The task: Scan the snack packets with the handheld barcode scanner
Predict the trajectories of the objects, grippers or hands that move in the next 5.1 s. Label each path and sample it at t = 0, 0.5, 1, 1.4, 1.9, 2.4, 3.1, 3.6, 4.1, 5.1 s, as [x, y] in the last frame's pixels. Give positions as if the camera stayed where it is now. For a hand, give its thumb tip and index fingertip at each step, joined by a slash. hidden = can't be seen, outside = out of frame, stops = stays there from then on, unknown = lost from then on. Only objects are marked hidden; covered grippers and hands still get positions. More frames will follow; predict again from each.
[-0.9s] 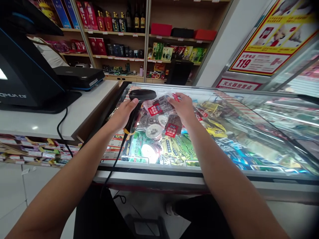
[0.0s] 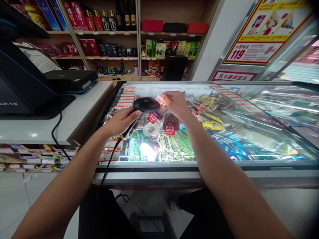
black and yellow barcode scanner: [140, 112] [131, 106] [128, 103] [116, 96] [99, 90] [111, 95] [138, 115] [139, 115] [108, 95] [100, 91]
clear snack packet with red label: [158, 113] [157, 114] [163, 121] [175, 124] [171, 117] [171, 117] [171, 117] [171, 117] hidden hidden
clear snack packet with red label: hidden hidden hidden [128, 113] [122, 114] [140, 107] [163, 98] [163, 98] [169, 111] hidden
left hand: [143, 111]/[136, 124] [135, 98]/[133, 112] [126, 90]/[133, 108] [109, 80]/[126, 96] [84, 71]/[111, 89] [100, 77]/[121, 92] [141, 115]/[135, 124] [142, 115]/[135, 124] [98, 78]/[116, 93] [88, 75]/[112, 87]
right hand: [163, 95]/[160, 100] [164, 99]/[161, 98] [142, 130]/[141, 117] [166, 127]/[156, 114] [123, 120]/[133, 106] unknown

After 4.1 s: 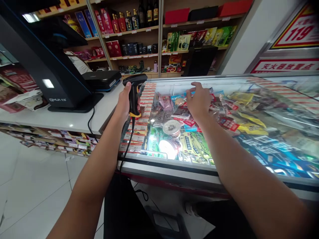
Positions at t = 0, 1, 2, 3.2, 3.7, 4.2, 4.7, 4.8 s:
black and yellow barcode scanner: [134, 92] [128, 88] [171, 113] [185, 89] [218, 93] [205, 100] [191, 114] [190, 115]
clear snack packet with red label: [194, 108] hidden hidden hidden [170, 116] stops
clear snack packet with red label: hidden [153, 99] [190, 94] hidden [177, 108] [167, 99] [155, 95] [155, 95]
left hand: [127, 76]/[140, 90] [120, 74]/[137, 84] [175, 115]/[165, 123] [171, 108]/[164, 99] [181, 115]/[169, 102] [168, 102]/[164, 99] [156, 95]/[154, 93] [156, 95]/[154, 92]
right hand: [187, 93]/[187, 86] [160, 91]/[160, 97] [202, 81]/[200, 90] [185, 78]/[180, 84] [214, 84]/[211, 92] [195, 95]/[198, 101] [179, 112]/[185, 115] [178, 113]/[183, 116]

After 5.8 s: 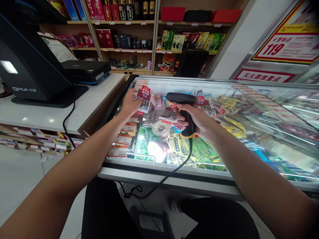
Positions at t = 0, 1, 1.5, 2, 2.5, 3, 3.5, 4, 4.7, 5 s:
black and yellow barcode scanner: [186, 113] [189, 105] [188, 105] [188, 109] [185, 115] [188, 112] [204, 108] [201, 114] [199, 102] [184, 110]
clear snack packet with red label: hidden hidden hidden hidden hidden hidden [189, 121] [189, 121] [181, 105] [171, 100]
clear snack packet with red label: [162, 119] [172, 115] [167, 115] [169, 111] [144, 91] [143, 100] [140, 106] [133, 104] stops
left hand: [141, 99]/[139, 92] [167, 107]/[167, 108] [166, 115]/[162, 109] [166, 116]/[167, 102] [143, 94]/[141, 83] [142, 100]/[139, 85] [150, 112]/[150, 107] [172, 128]/[168, 120] [171, 115]/[173, 105] [173, 112]/[173, 110]
right hand: [174, 107]/[177, 111] [185, 91]/[179, 101] [189, 90]/[183, 102] [188, 92]/[184, 104] [171, 111]/[179, 117] [177, 105]/[180, 108] [194, 104]/[201, 109] [187, 110]/[193, 113] [191, 97]/[193, 96] [178, 103]/[179, 103]

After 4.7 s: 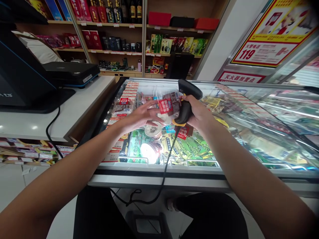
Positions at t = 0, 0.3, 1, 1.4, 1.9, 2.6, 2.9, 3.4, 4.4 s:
black and yellow barcode scanner: [186, 102] [173, 110] [177, 114] [179, 112] [189, 115] [190, 101] [173, 109] [178, 115] [193, 107]
clear snack packet with red label: [170, 106] [160, 102] [139, 92] [137, 95] [127, 103] [125, 105] [125, 105] hidden hidden
clear snack packet with red label: [184, 130] [184, 130] [184, 130] [184, 130] [184, 130] [169, 108] [157, 104] [135, 98] [125, 102]
left hand: [161, 116]/[163, 106] [163, 114]/[163, 111] [133, 92]/[134, 99] [130, 94]/[131, 99] [133, 107]/[127, 96] [159, 130]/[162, 116] unknown
right hand: [179, 98]/[181, 97] [167, 104]/[169, 104] [166, 113]/[172, 119] [167, 109]/[171, 113] [178, 112]/[185, 116] [185, 93]/[185, 98] [170, 101]/[169, 104] [167, 118]/[173, 121] [186, 101]/[189, 107]

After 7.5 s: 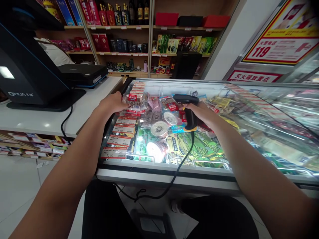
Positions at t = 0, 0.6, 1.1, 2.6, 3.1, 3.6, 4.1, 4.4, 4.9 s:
black and yellow barcode scanner: [189, 111] [188, 114] [194, 105] [181, 118] [184, 115] [195, 113] [193, 111] [195, 110] [192, 112]
clear snack packet with red label: [172, 106] [172, 106] [168, 106] [123, 106] [126, 99] [130, 102] [129, 105] stops
clear snack packet with red label: hidden hidden hidden hidden hidden [179, 108] [179, 108] [179, 108] [171, 111]
left hand: [130, 108]/[122, 102] [169, 124]/[168, 116] [160, 111]/[164, 103] [116, 75]/[134, 85] [123, 76]/[131, 83] [124, 95]/[124, 88] [153, 113]/[154, 110] [169, 128]/[167, 116] [173, 130]/[171, 118]
right hand: [182, 107]/[184, 109] [179, 109]/[183, 113] [187, 100]/[187, 101] [171, 117]/[175, 122] [172, 112]/[176, 115] [186, 110]/[191, 112] [184, 105]/[188, 108] [184, 103]/[188, 107] [180, 107]/[187, 110]

